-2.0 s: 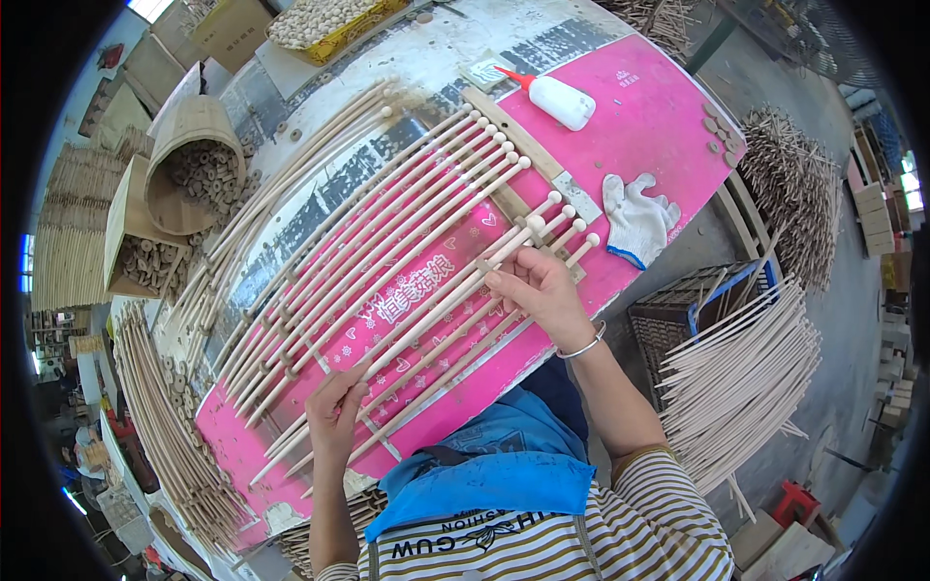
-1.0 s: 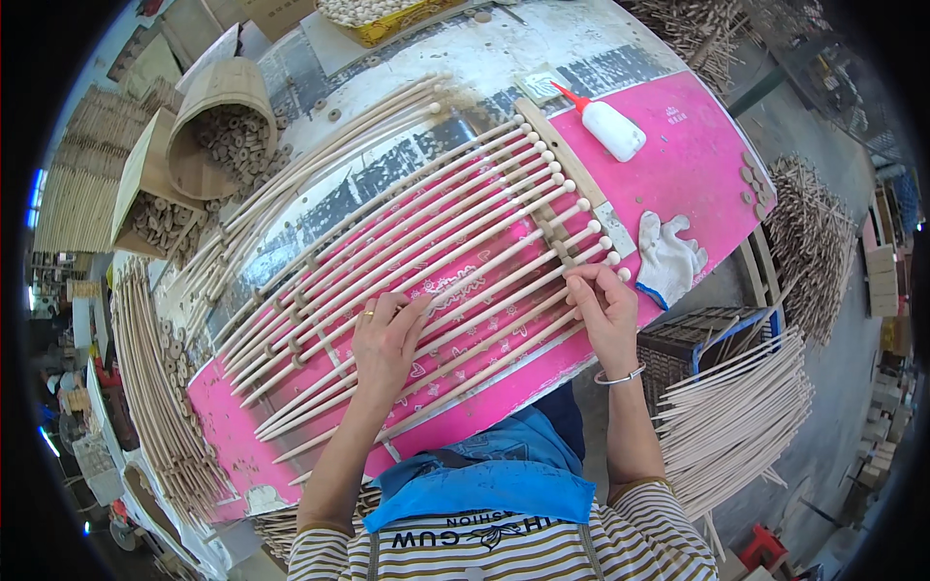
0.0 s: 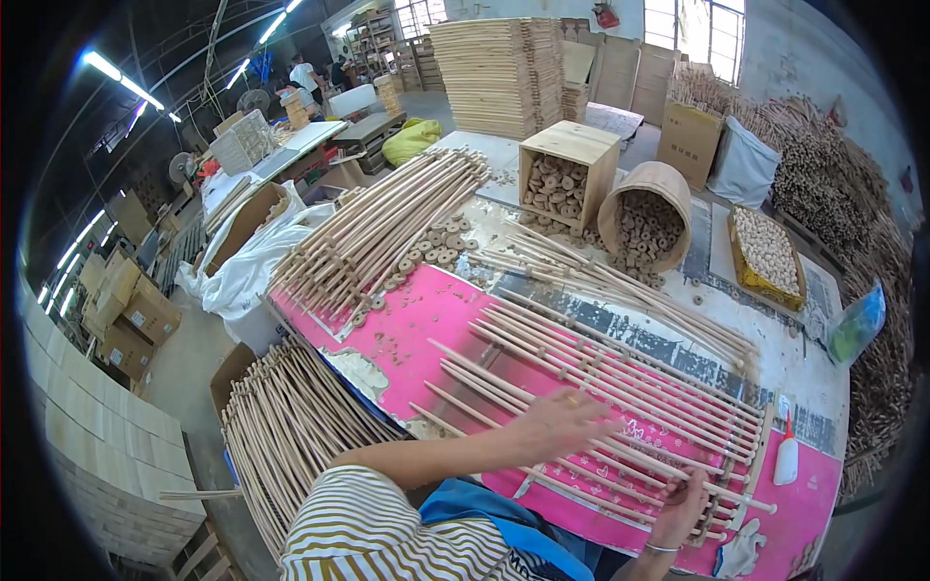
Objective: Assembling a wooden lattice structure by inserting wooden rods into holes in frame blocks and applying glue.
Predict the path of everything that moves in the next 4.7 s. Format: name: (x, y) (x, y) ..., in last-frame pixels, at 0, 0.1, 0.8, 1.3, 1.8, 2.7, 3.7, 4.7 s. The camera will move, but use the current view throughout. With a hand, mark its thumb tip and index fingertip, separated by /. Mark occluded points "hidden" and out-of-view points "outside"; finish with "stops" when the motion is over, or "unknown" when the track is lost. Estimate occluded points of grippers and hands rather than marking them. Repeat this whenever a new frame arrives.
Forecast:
ball-tipped wooden rod with ring: (584, 440) (584, 440) (584, 440) (584, 440) (584, 440) (584, 440) (594, 437) (600, 428)
ball-tipped wooden rod with ring: (603, 433) (613, 436) (570, 449) (587, 465) (588, 465) (615, 463) (613, 452) (602, 448)
left hand: (587, 443)/(616, 426) (558, 426)/(588, 404) (588, 464)/(620, 438) (556, 457)/(589, 435) (562, 459)/(581, 451) (605, 459)/(623, 454) (634, 439)/(647, 435) (627, 437)/(643, 434)
right hand: (704, 471)/(689, 470) (714, 476)/(700, 476) (617, 462)/(616, 448) (673, 492)/(675, 476) (676, 507)/(684, 488) (705, 514)/(703, 511) (714, 519)/(713, 512) (720, 481)/(724, 471)

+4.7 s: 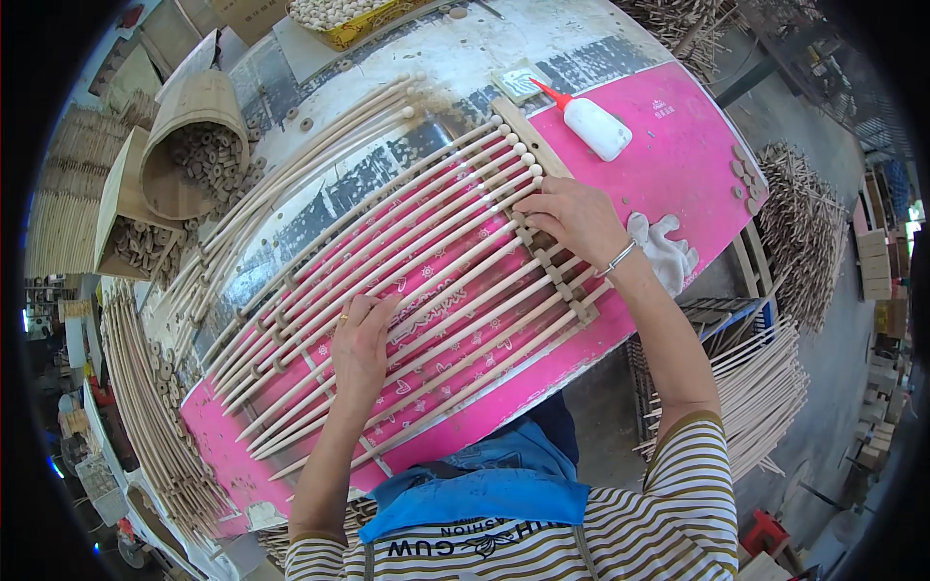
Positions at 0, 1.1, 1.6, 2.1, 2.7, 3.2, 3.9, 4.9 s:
ball-tipped wooden rod with ring: (372, 283) (372, 283) (372, 283) (372, 283) (381, 289) (390, 328) (383, 367) (383, 371)
left hand: (384, 320)/(393, 298) (386, 322)/(392, 302) (386, 321)/(392, 301) (389, 322)/(395, 303) (353, 318)/(359, 293) (351, 377)/(356, 346) (382, 400)/(354, 354) (356, 413)/(358, 387)
right hand: (533, 222)/(524, 209) (567, 215)/(568, 213) (531, 216)/(517, 201) (524, 225)/(519, 218) (545, 233)/(542, 220) (444, 299)/(426, 306) (395, 358)/(381, 361) (492, 326)/(482, 299)

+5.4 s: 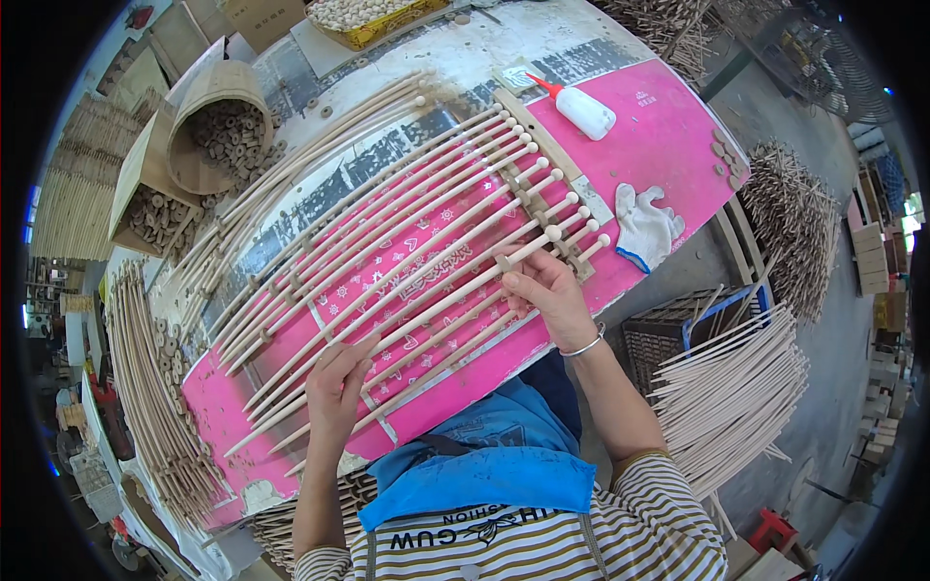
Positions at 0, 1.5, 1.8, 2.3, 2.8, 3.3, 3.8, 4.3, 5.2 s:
ball-tipped wooden rod with ring: (392, 337) (402, 298) stops
ball-tipped wooden rod with ring: (373, 251) (372, 250) (366, 254) (396, 294) (405, 303) (401, 327) (388, 341) (392, 342) (417, 302)
left hand: (368, 363)/(373, 338) (343, 286)/(349, 259) (340, 280)/(349, 254) (311, 371)/(294, 334) (300, 400)/(288, 367) (387, 348)/(367, 291) (369, 365)/(369, 329) (381, 364)/(388, 339) (436, 296)/(446, 272)
right hand: (508, 271)/(498, 259) (535, 277)/(523, 274) (505, 283)/(493, 278) (468, 233)/(445, 247) (473, 242)/(452, 256) (401, 338)/(385, 317) (479, 281)/(469, 264) (498, 285)/(490, 269) (563, 286)/(552, 283)

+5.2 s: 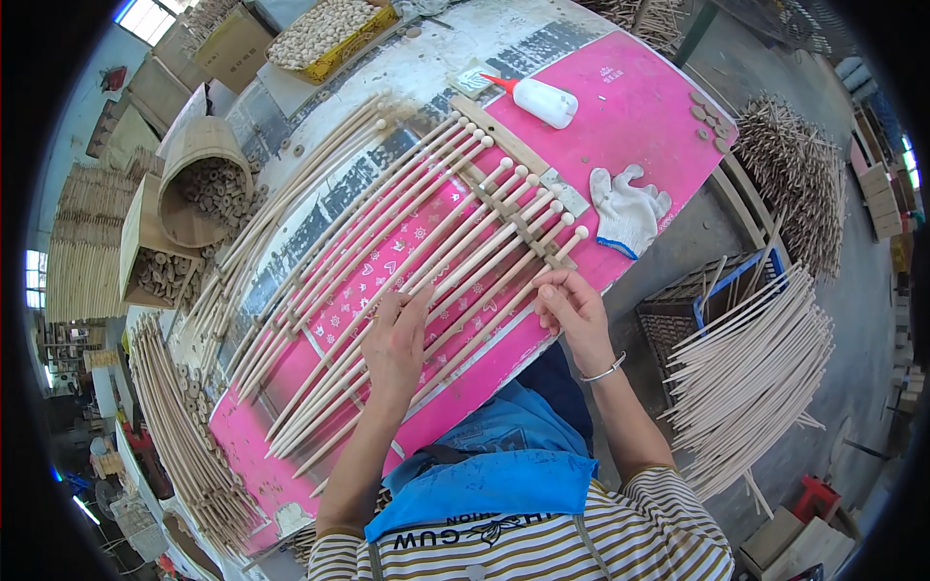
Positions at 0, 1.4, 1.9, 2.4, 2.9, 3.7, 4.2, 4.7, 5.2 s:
ball-tipped wooden rod with ring: (353, 257) (353, 257) (353, 267) (377, 318) (382, 326) (373, 348) (362, 354) (364, 349) (370, 290)
left hand: (421, 313)/(427, 289) (415, 314)/(417, 285) (334, 295)/(333, 279) (323, 376)/(317, 351) (303, 413)/(292, 399) (364, 367)/(361, 348) (354, 380)/(352, 358) (357, 369)/(355, 347) (377, 276)/(375, 260)
right hand: (544, 286)/(535, 284) (539, 237)/(529, 210) (526, 267)/(518, 244) (422, 255)/(405, 266) (446, 238)/(426, 255) (391, 331)/(379, 311) (431, 275)/(425, 259) (446, 270)/(443, 264) (506, 225)/(502, 218)

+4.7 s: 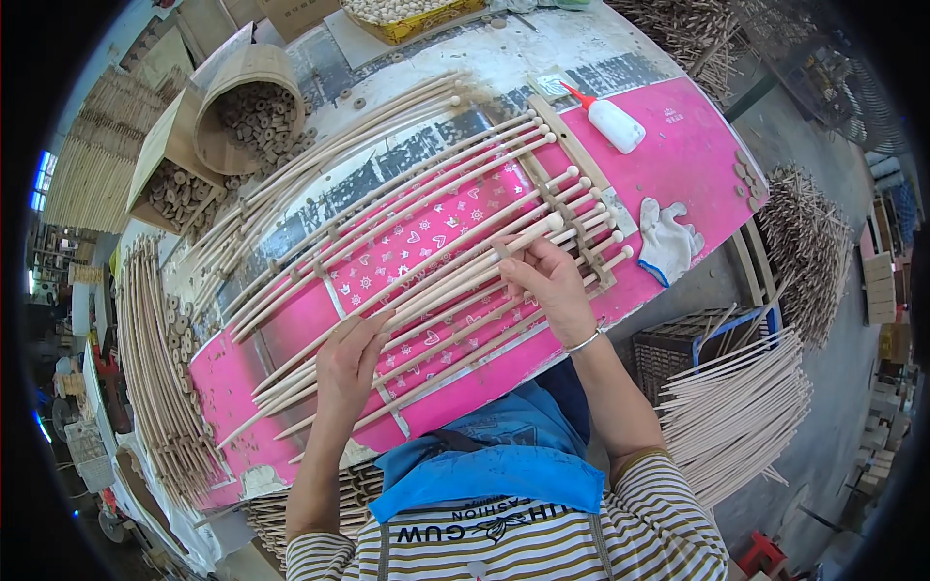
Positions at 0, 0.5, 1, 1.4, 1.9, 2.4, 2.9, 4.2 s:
ball-tipped wooden rod with ring: (388, 318) (402, 259) (413, 258) (411, 251) (397, 256) stops
ball-tipped wooden rod with ring: (388, 229) (388, 229) (388, 229) (388, 229) (395, 235) (417, 268) (410, 285) (389, 314)
left hand: (384, 337)/(387, 314) (420, 247)/(422, 231) (435, 240)/(438, 219) (430, 244)/(435, 212) (368, 251)/(384, 222) (346, 315)/(340, 270) (356, 336)/(352, 313) (374, 339)/(380, 309)
right hand: (505, 256)/(498, 251) (567, 228)/(562, 221) (577, 212)/(568, 204) (569, 162)/(562, 154) (590, 187)/(580, 180) (501, 202)/(482, 211) (479, 230)/(461, 241) (494, 240)/(487, 228)

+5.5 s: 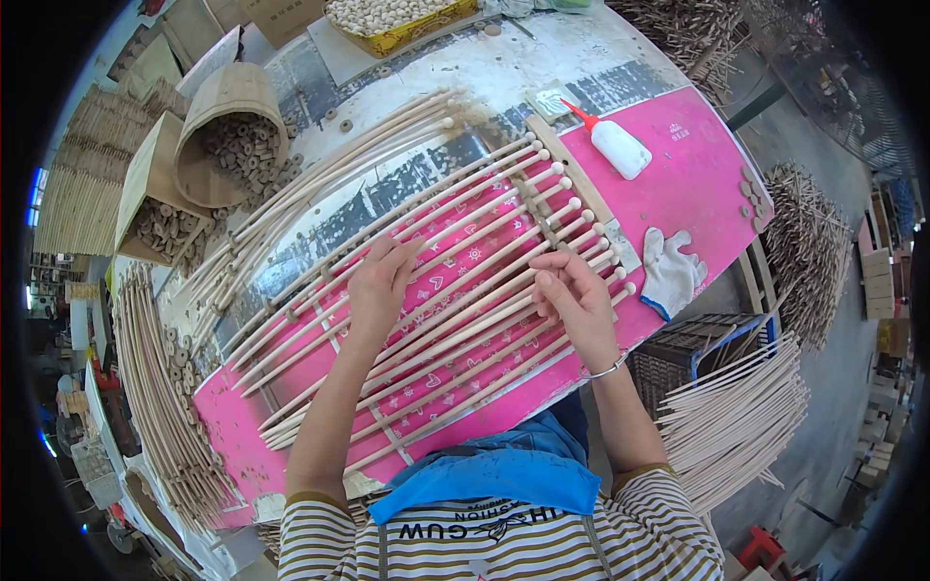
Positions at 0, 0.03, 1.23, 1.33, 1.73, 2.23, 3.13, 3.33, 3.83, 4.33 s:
ball-tipped wooden rod with ring: (382, 256) (382, 256) (361, 299) (386, 323) (422, 327) (398, 350) (397, 356) (399, 354) stops
left hand: (411, 261)/(418, 243) (413, 261)/(419, 243) (355, 321)/(371, 290) (362, 349)/(375, 318) (333, 415)/(323, 378) (404, 372)/(384, 315) (375, 392)/(380, 364) (377, 393)/(382, 366) (382, 394)/(388, 367) (384, 387)/(390, 360)
right hand: (542, 272)/(532, 264) (543, 273)/(532, 265) (483, 276)/(466, 267) (478, 269)/(460, 268) (515, 260)/(496, 265) (432, 331)/(412, 327) (507, 288)/(496, 277) (508, 297)/(497, 284) (519, 310)/(512, 283) (522, 304)/(514, 284)

